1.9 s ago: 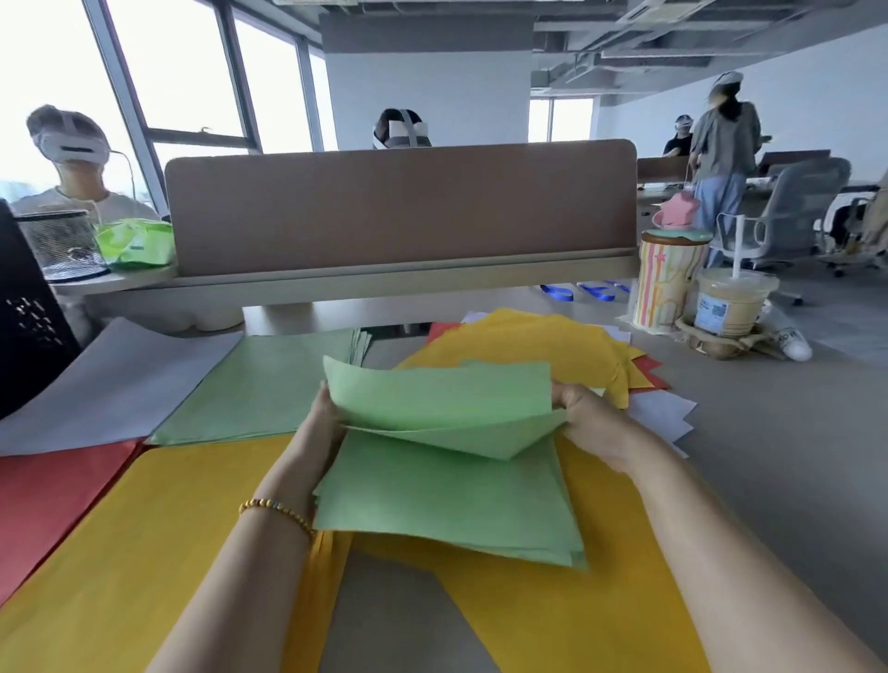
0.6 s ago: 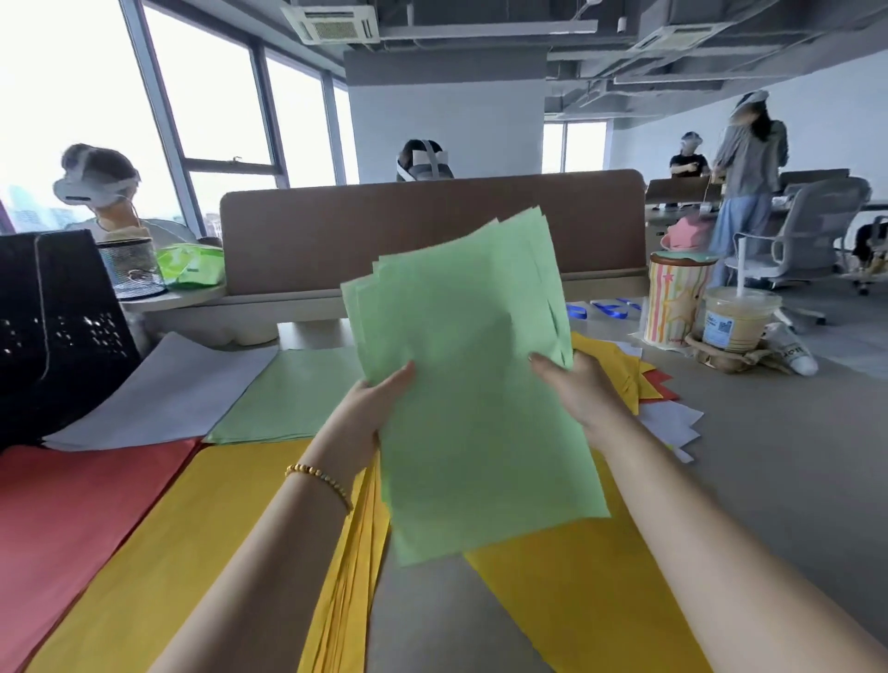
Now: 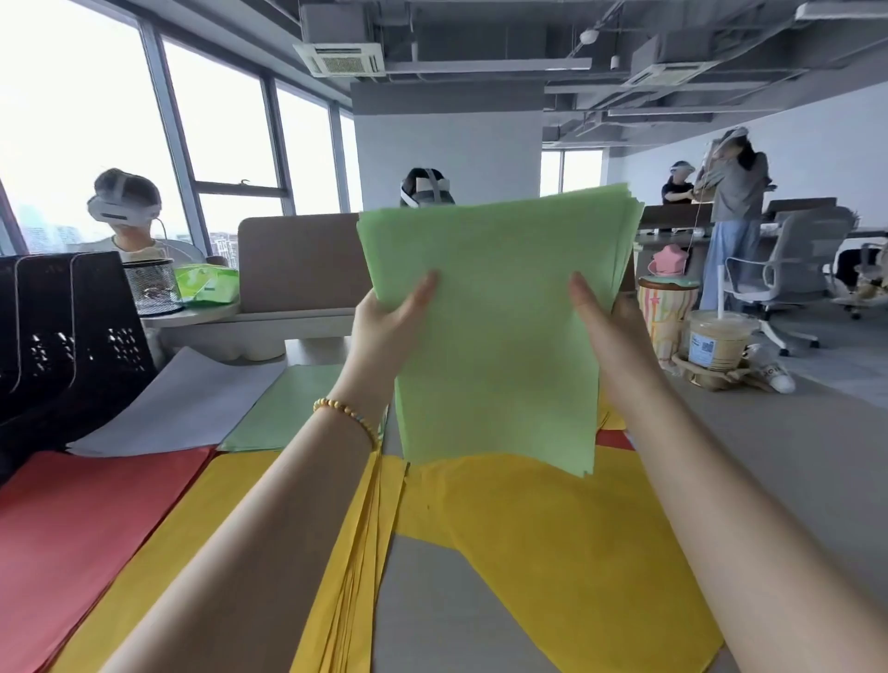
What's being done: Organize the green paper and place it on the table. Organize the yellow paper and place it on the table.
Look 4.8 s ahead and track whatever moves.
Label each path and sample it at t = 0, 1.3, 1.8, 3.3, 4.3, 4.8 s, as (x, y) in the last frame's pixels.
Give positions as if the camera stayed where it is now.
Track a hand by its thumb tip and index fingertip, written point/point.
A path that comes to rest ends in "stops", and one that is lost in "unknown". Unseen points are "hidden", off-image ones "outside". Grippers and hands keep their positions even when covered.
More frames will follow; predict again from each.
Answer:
stack of green paper: (499, 330) (314, 364) (309, 387) (329, 397) stops
stack of yellow paper: (569, 534) (569, 534) (569, 534) (533, 438) (474, 389) (458, 383)
left hand: (433, 270)/(432, 276) (256, 409)/(279, 380) (253, 436)/(262, 425) (433, 390)/(407, 385) (399, 413)/(397, 419) (400, 416)/(398, 429)
right hand: (569, 275)/(569, 284) (368, 374)/(390, 386) (364, 415)/(375, 406) (582, 388)/(583, 382) (576, 406)/(565, 402) (556, 431)/(551, 427)

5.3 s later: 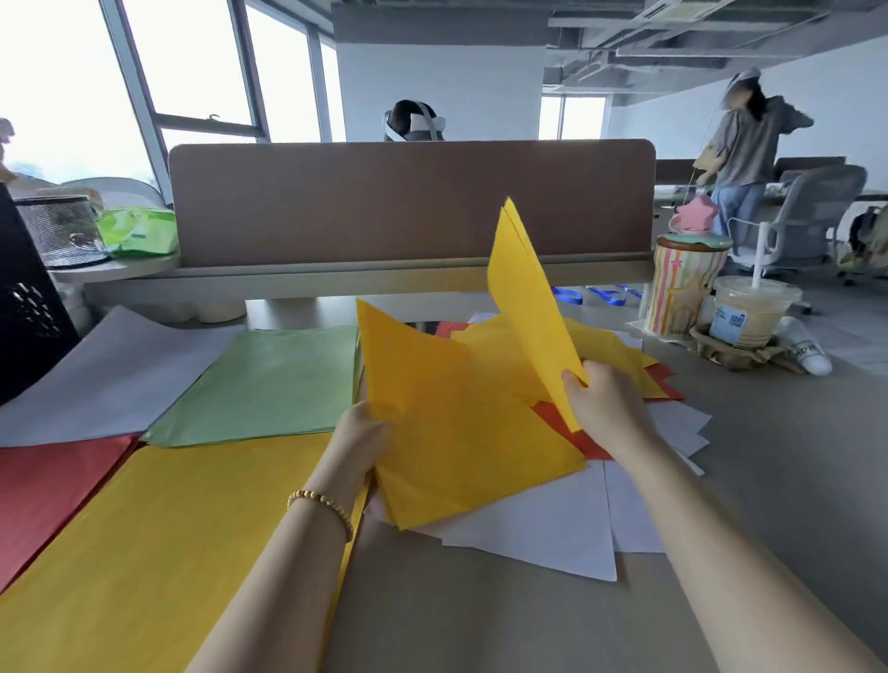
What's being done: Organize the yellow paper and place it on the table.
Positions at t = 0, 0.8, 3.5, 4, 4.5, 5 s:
stack of yellow paper: (465, 423) (455, 416) (415, 375) (464, 394) (464, 444) (480, 421)
left hand: (391, 423)/(404, 414) (396, 392)/(391, 385) (348, 384)/(354, 388) (390, 370)/(398, 380) (391, 431)/(388, 424) (402, 424)/(406, 404)
right hand: (570, 367)/(588, 396) (516, 383)/(540, 374) (540, 346)/(542, 368) (494, 366)/(490, 379) (588, 440)/(527, 397) (581, 355)/(570, 384)

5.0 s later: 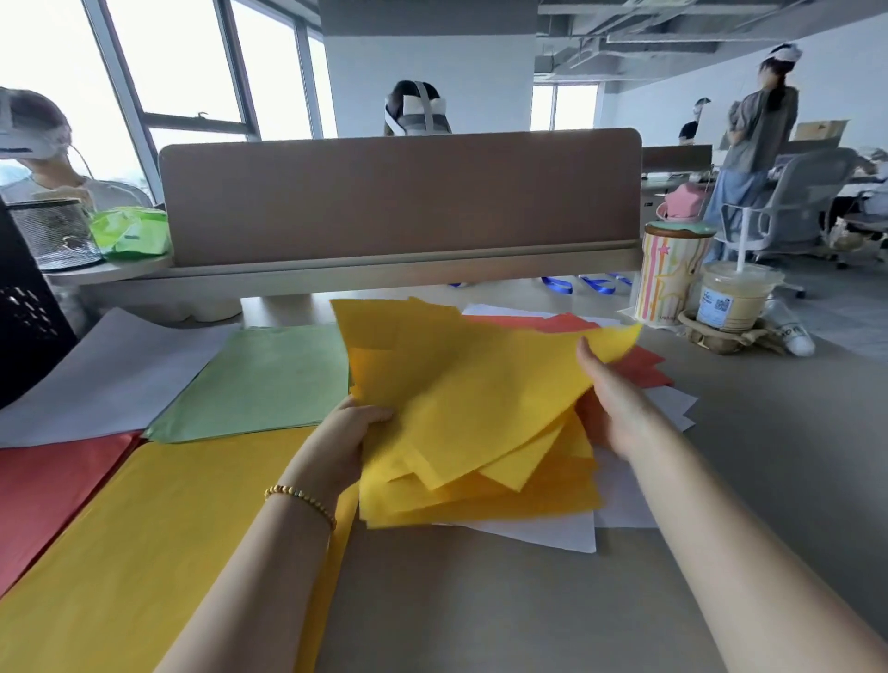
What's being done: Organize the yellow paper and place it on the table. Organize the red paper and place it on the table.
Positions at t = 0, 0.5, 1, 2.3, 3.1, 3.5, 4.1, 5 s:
stack of yellow paper: (472, 409) (514, 476) (472, 486) (473, 283) (479, 342) (415, 323) (166, 631) (179, 532)
left hand: (396, 414)/(399, 394) (381, 415)/(391, 408) (401, 399)/(398, 384) (371, 214)/(372, 225) (384, 206)/(381, 211) (317, 247)/(327, 274) (87, 497)/(108, 477) (434, 419)/(428, 393)
right hand: (568, 342)/(560, 371) (584, 399)/(581, 396) (535, 369)/(561, 359) (577, 228)/(567, 239) (583, 217)/(575, 222) (524, 238)/(513, 247) (289, 512)/(296, 532) (480, 436)/(492, 389)

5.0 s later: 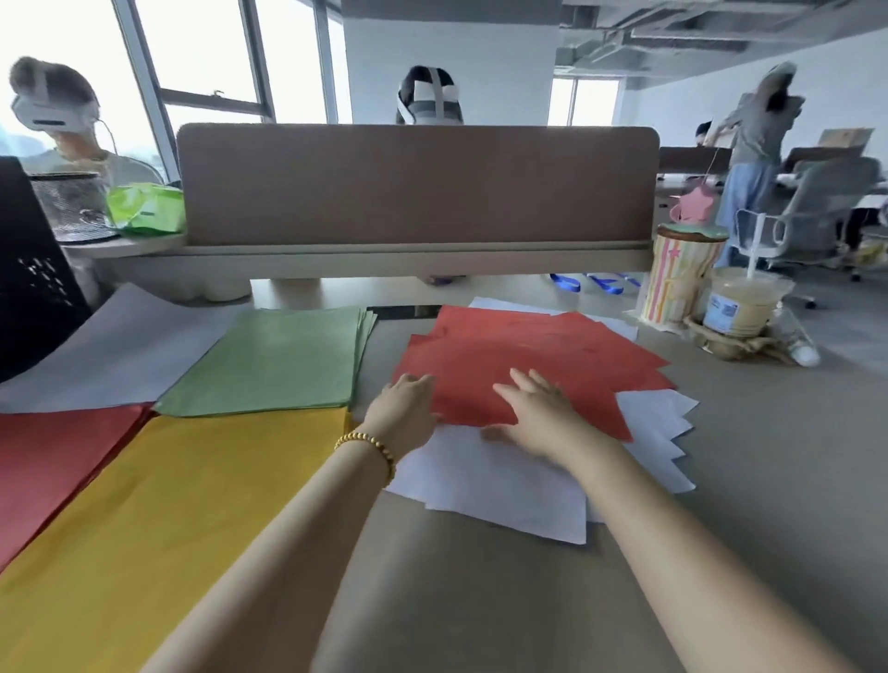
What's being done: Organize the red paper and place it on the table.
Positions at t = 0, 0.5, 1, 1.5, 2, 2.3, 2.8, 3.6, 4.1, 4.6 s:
stack of red paper: (520, 364) (519, 365) (509, 366) (489, 441) (433, 393) (424, 357) (431, 384) (445, 430) (452, 420) (441, 408)
left hand: (436, 409)/(431, 383) (437, 405)/(438, 378) (452, 339)/(460, 373) (429, 388)/(419, 397) (346, 351)/(328, 324) (354, 388)/(344, 363) unknown
right hand: (480, 427)/(494, 383) (507, 423)/(524, 413) (588, 382)/(560, 362) (547, 359)/(532, 344) (504, 401)/(515, 387) (520, 389)/(520, 383) unknown

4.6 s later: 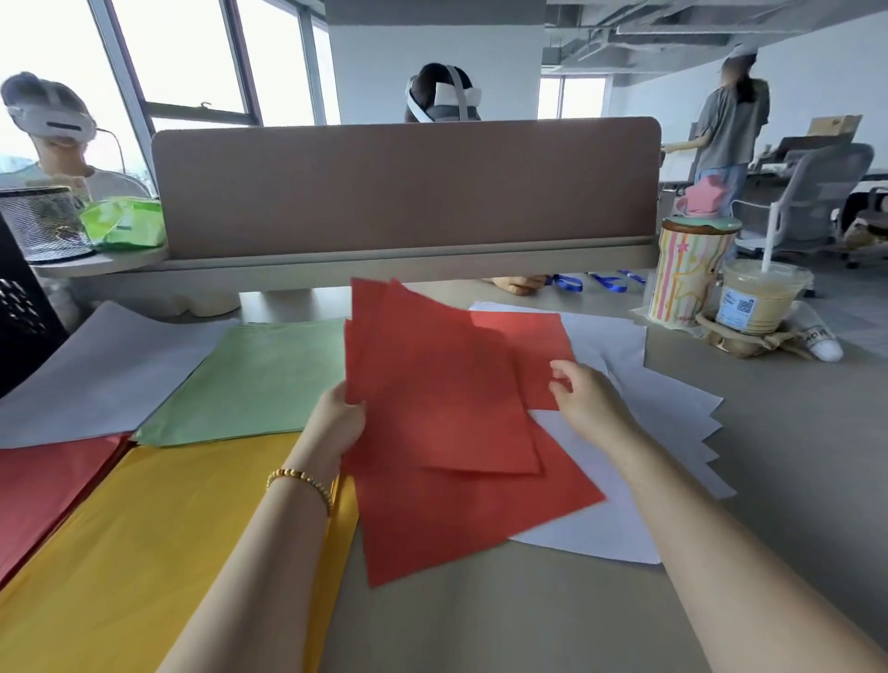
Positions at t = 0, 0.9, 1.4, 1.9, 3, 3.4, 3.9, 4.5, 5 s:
stack of red paper: (444, 423) (433, 382) (436, 399) (465, 432) (491, 480) (505, 262) (562, 391) (551, 388) (346, 446)
left hand: (366, 404)/(381, 391) (353, 395)/(364, 389) (353, 404)/(365, 394) (362, 401)/(373, 406) (406, 399)/(421, 381) (362, 240)/(363, 190) (407, 248)/(376, 246) (445, 280)/(453, 296) (265, 299)/(291, 313)
right hand: (551, 379)/(551, 365) (522, 409)/(527, 376) (606, 377)/(612, 374) (514, 407)/(513, 413) (547, 401)/(538, 403) (603, 194)/(599, 232) (651, 226)/(670, 210) (661, 236)/(665, 216) (491, 304)/(498, 338)

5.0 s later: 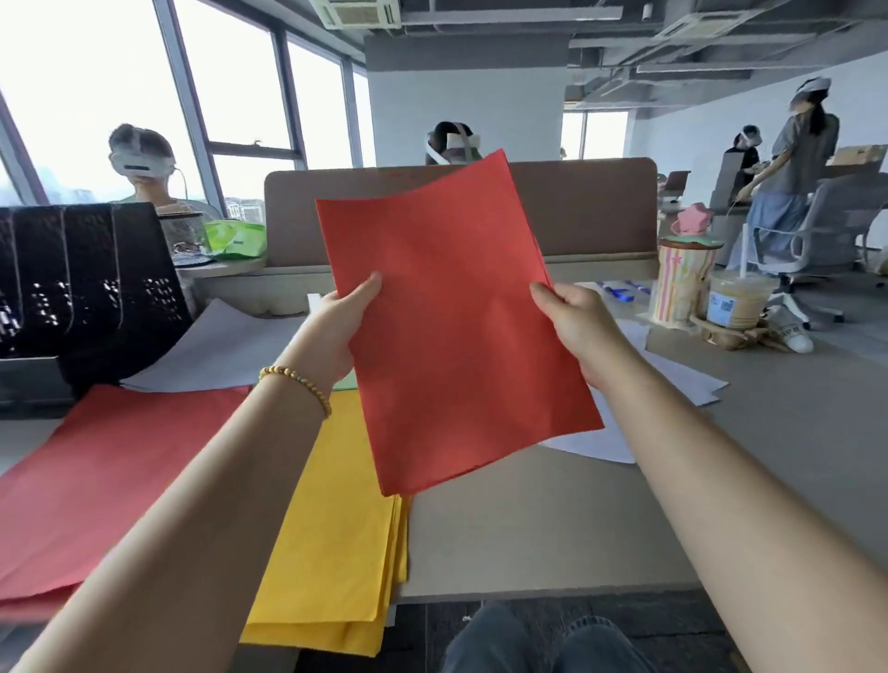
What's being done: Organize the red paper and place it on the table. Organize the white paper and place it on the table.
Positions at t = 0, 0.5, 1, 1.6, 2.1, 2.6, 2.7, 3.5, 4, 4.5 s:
stack of red paper: (455, 330) (180, 431) (79, 487) (253, 392) stops
stack of white paper: (624, 409) (624, 409) (624, 409) (624, 409) (563, 387) (548, 389) (545, 392) (543, 384) (542, 354) (488, 317)
left hand: (386, 275)/(396, 287) (95, 437)/(137, 424) outside/(8, 457) (275, 394)/(275, 362) (482, 373)/(476, 360) (496, 386)/(465, 371) (493, 385)/(466, 371) (477, 370)/(458, 359) (487, 369)/(468, 374) (427, 365)/(427, 362)
right hand: (524, 278)/(528, 309) (273, 400)/(279, 405) (176, 450)/(185, 440) (352, 367)/(346, 366) (560, 372)/(574, 369) (604, 361)/(616, 361) (619, 361)/(637, 359) (576, 358)/(584, 372) (580, 352)/(574, 352) (586, 355)/(591, 336)

